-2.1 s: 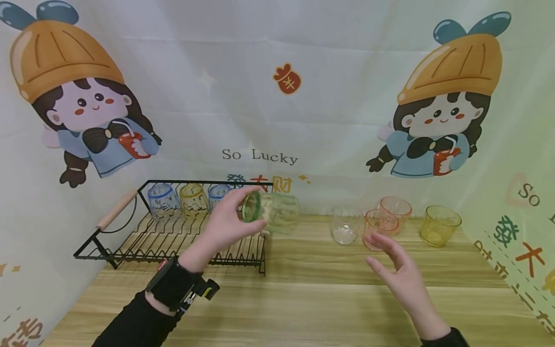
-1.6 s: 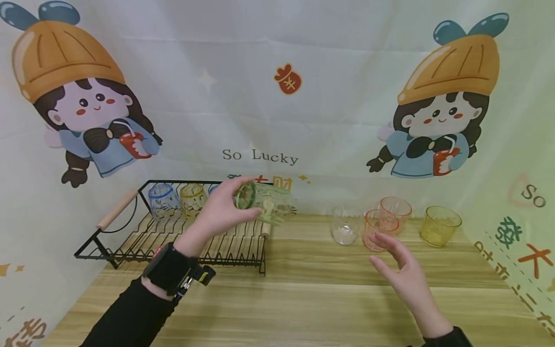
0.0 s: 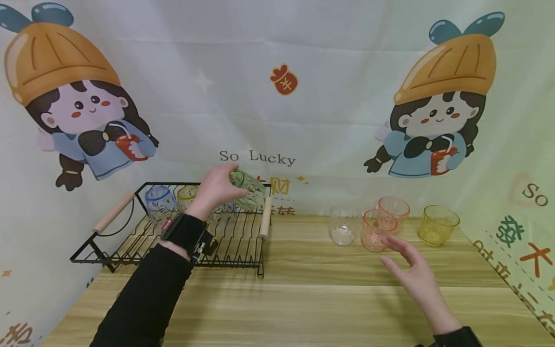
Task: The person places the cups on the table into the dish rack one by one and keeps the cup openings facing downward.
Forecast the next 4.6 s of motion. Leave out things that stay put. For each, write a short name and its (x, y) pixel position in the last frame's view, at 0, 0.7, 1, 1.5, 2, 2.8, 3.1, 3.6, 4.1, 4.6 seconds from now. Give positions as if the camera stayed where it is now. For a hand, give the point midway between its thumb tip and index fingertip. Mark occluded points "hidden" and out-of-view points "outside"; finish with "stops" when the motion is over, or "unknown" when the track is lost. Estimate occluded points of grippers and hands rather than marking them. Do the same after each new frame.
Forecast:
green glass cup: (248, 190) (249, 194) (250, 195) (252, 196) (253, 198) stops
left hand: (238, 177) (241, 183) (242, 184) (246, 187) (249, 193) (252, 192) (252, 191) (251, 188) (257, 187) (260, 187)

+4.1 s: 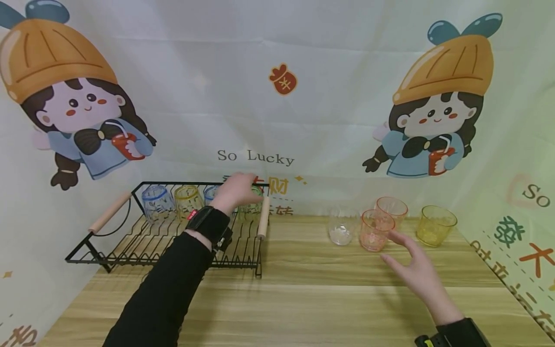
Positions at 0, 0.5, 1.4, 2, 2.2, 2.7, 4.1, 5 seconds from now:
left hand: (255, 187) (258, 187) (256, 196) (254, 207) (254, 211) (250, 216) (261, 225) (271, 241)
right hand: (370, 237) (373, 237) (379, 235) (387, 232) (391, 232) (401, 229) (409, 222) (410, 222)

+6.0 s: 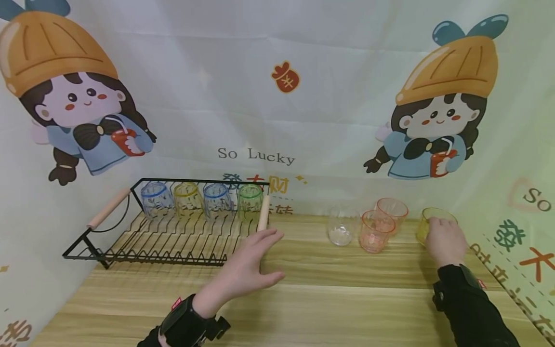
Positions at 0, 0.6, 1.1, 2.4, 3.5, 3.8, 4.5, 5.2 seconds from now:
yellow glass cup: (435, 226) (435, 225) (445, 226) (440, 216) (410, 210) (401, 211) (376, 216) (352, 224)
left hand: (277, 247) (276, 247) (276, 246) (277, 233) (279, 228) (281, 229) (286, 232) (291, 233)
right hand: (414, 224) (414, 227) (425, 227) (421, 223) (398, 222) (389, 225) (366, 228) (348, 235)

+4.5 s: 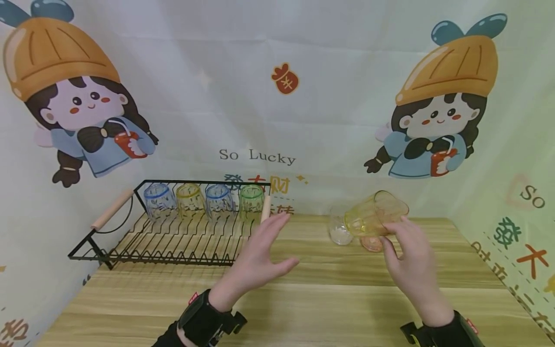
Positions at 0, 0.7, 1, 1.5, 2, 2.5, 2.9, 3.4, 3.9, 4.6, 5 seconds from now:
yellow glass cup: (376, 215) (351, 223) (343, 225) (331, 224) (326, 225) (320, 225) (313, 226) (303, 227) (292, 227) (277, 224) (265, 221)
left hand: (287, 231) (292, 233) (295, 232) (299, 229) (300, 224) (301, 225) (298, 226) (287, 225) (277, 224) (262, 221) (251, 218)
right hand: (366, 227) (348, 234) (346, 241) (337, 241) (332, 239) (328, 241) (327, 236) (335, 236) (341, 237) (352, 237) (356, 236)

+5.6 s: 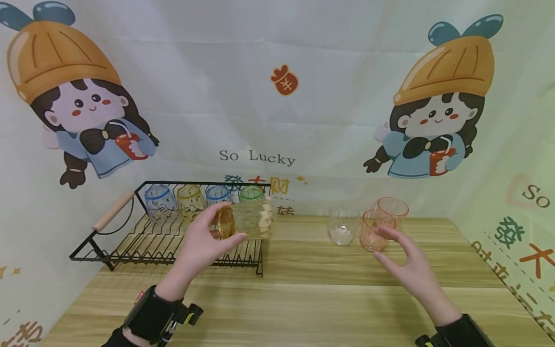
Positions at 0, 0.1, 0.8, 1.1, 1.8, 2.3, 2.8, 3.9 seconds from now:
yellow glass cup: (244, 221) (239, 220) (220, 216) (212, 217) (191, 219) (180, 222) (166, 224) (136, 228)
left hand: (236, 215) (233, 214) (215, 210) (206, 209) (188, 211) (179, 212) (165, 213) (142, 206)
right hand: (362, 235) (362, 235) (365, 236) (365, 236) (368, 237) (372, 239) (375, 239) (380, 230)

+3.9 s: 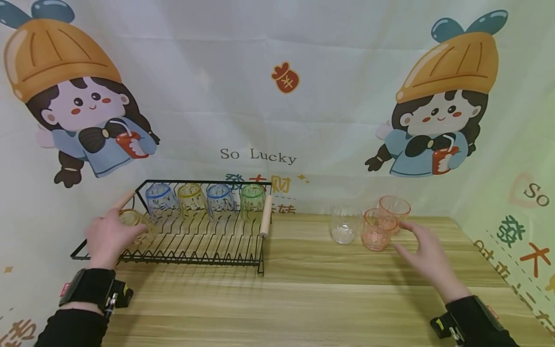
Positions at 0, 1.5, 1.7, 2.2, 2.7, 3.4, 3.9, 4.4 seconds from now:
yellow glass cup: (137, 227) (129, 232) (129, 233) (127, 234) (121, 235) stops
left hand: (143, 205) (131, 222) (131, 223) (131, 219) (139, 207) (152, 207) (160, 210) (169, 212)
right hand: (382, 229) (381, 220) (381, 220) (378, 219) (373, 220) (367, 220) (363, 221) (363, 223)

